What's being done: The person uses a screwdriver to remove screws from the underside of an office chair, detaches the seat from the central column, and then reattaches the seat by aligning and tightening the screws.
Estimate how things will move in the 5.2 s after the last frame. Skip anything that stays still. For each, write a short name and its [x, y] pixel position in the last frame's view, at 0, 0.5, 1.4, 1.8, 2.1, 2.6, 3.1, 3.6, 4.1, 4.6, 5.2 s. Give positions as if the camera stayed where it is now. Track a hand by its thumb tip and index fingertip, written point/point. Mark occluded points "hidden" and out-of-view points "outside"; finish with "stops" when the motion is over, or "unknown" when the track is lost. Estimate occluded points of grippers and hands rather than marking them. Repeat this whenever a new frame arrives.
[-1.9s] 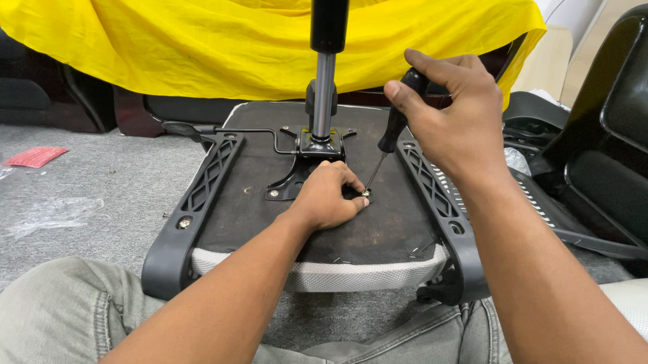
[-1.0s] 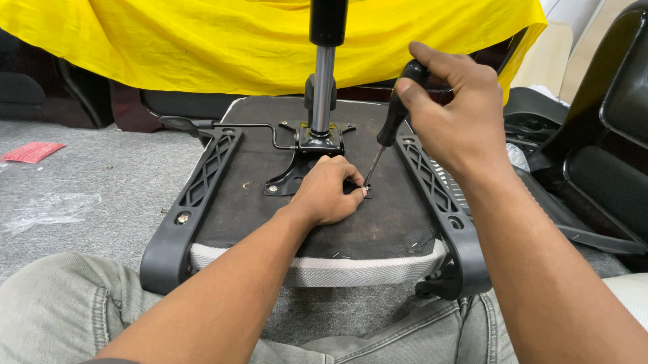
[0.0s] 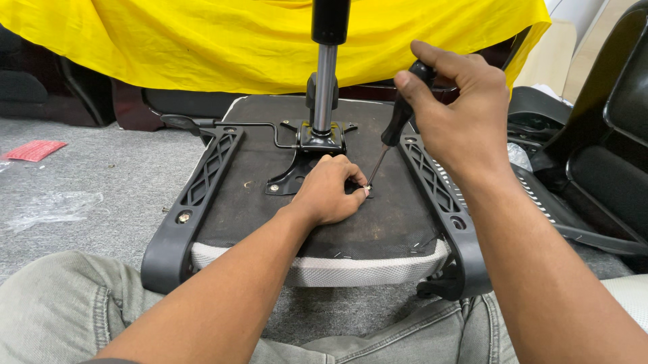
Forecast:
right hand: [403, 83]/[419, 48] [411, 76]/[412, 36] [412, 80]/[422, 38] [412, 73]/[418, 44] [418, 69]/[422, 37] [406, 74]/[408, 44] [406, 76]/[417, 50] [415, 69]/[416, 35] [409, 77]/[412, 44] [410, 70]/[423, 37] [424, 68]/[426, 35]

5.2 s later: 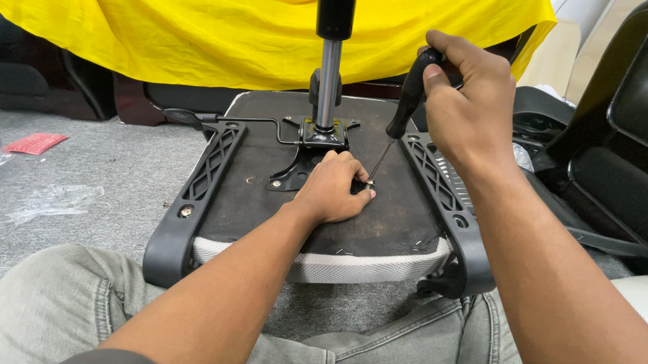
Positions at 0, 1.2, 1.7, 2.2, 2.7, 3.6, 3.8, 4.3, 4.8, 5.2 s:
black-handled screwdriver: [401, 119] [416, 122] [392, 164] [382, 171] stops
small brass-colored screw: [371, 182] [372, 181] [367, 174] [368, 176] [376, 182] [495, 191] [544, 209] [612, 286] outside outside
left hand: [371, 196]/[362, 184] [373, 189]/[364, 181] [364, 166]/[355, 172] [364, 169]/[354, 175] [372, 177]/[361, 183] [468, 167]/[465, 165] [530, 185]/[523, 183] [594, 277]/[578, 266] [573, 319]/[562, 303] [574, 316]/[559, 303]
right hand: [429, 66]/[431, 32] [421, 102]/[438, 78] [392, 182]/[412, 167] [382, 193]/[395, 181] [379, 188]/[383, 183] [493, 198]/[502, 195] [542, 218]/[551, 214] [611, 296]/[613, 300] outside outside

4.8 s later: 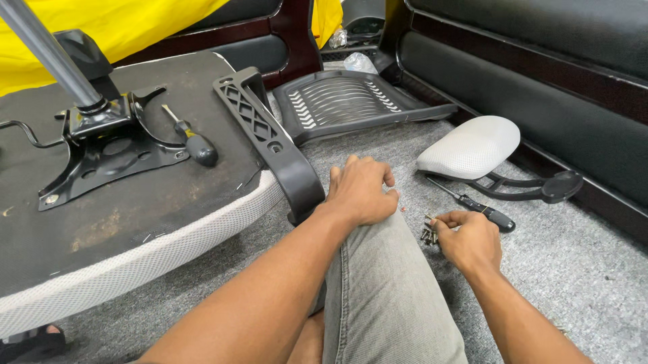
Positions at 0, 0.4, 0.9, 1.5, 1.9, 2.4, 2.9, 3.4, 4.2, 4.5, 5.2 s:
black-handled screwdriver: [189, 136] [189, 136] [189, 136] [189, 136] [189, 136] [189, 136] [177, 138] [126, 140] outside outside outside
small brass-colored screw: [429, 218] [430, 226] [426, 234] hidden hidden hidden hidden hidden hidden hidden hidden
small brass-colored screw: [52, 199] [52, 199] [52, 199] [52, 199] [52, 199] [52, 199] [52, 199] [52, 199] [52, 199] [52, 199] [52, 218]
left hand: [396, 197]/[388, 188] [396, 194]/[387, 189] [402, 165]/[394, 160] [286, 123]/[286, 123] [155, 151]/[157, 150] [38, 187]/[36, 180] outside [3, 238]/outside [13, 223]/[23, 188] [21, 212]/[41, 201] [31, 210]/[36, 199]
right hand: [433, 223]/[438, 223] [435, 232]/[439, 230] [417, 195]/[421, 194] [339, 131]/[345, 127] [243, 128]/[249, 117] [188, 160]/[205, 129] [179, 149]/[186, 117] [103, 148]/[106, 112] outside outside outside

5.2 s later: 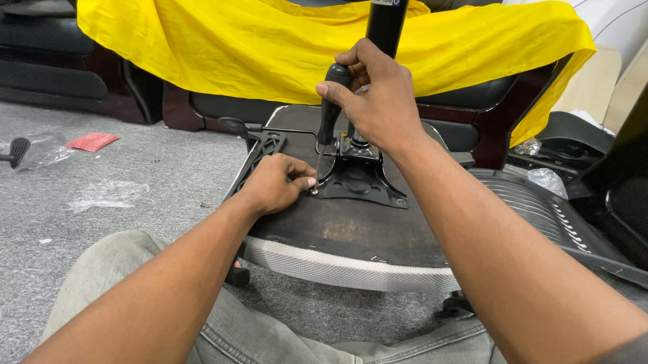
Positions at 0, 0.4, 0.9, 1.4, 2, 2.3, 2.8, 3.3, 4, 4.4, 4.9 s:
left hand: [314, 181]/[316, 176] [314, 185]/[314, 180] [303, 189]/[312, 181] [303, 188]/[312, 182] [302, 188]/[312, 182] [301, 189]/[311, 182] [301, 190]/[311, 182] [300, 188]/[311, 183] [300, 188]/[313, 180] [301, 188]/[310, 183] [312, 189]/[312, 182]
right hand: [320, 89]/[341, 66] [332, 92]/[341, 67] [334, 85]/[340, 64] [338, 83]/[330, 54] [328, 82]/[322, 45] [333, 90]/[329, 54] [332, 81]/[332, 60] [329, 80]/[328, 52] [336, 84]/[336, 53] [331, 88]/[332, 57] [332, 88]/[325, 57]

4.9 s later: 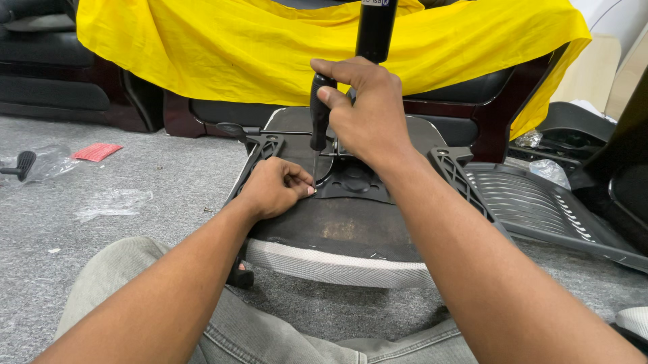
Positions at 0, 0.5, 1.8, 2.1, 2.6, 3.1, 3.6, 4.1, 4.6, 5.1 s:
right hand: [323, 91]/[316, 60] [320, 92]/[313, 72] [313, 89]/[318, 65] [320, 84]/[320, 60] [311, 84]/[315, 61] [319, 84]/[318, 60] [321, 81]/[322, 59] [327, 82]/[322, 50] [312, 87]/[312, 55] [320, 91]/[314, 53]

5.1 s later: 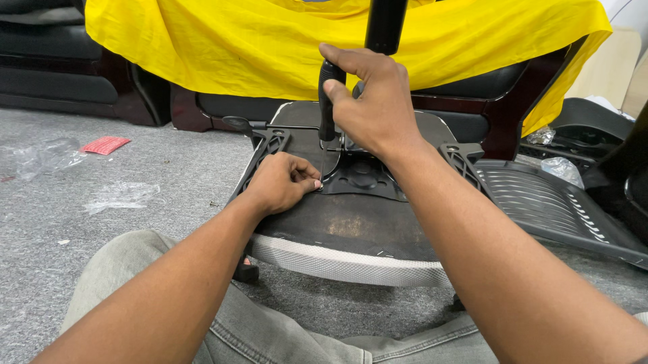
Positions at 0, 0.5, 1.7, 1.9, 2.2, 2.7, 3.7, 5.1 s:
right hand: [330, 85]/[324, 46] [326, 78]/[329, 49] [333, 71]/[322, 48] [329, 75]/[326, 53] [321, 82]/[327, 58] [319, 77]/[320, 51] [323, 73]/[333, 48] [318, 76]/[325, 53]

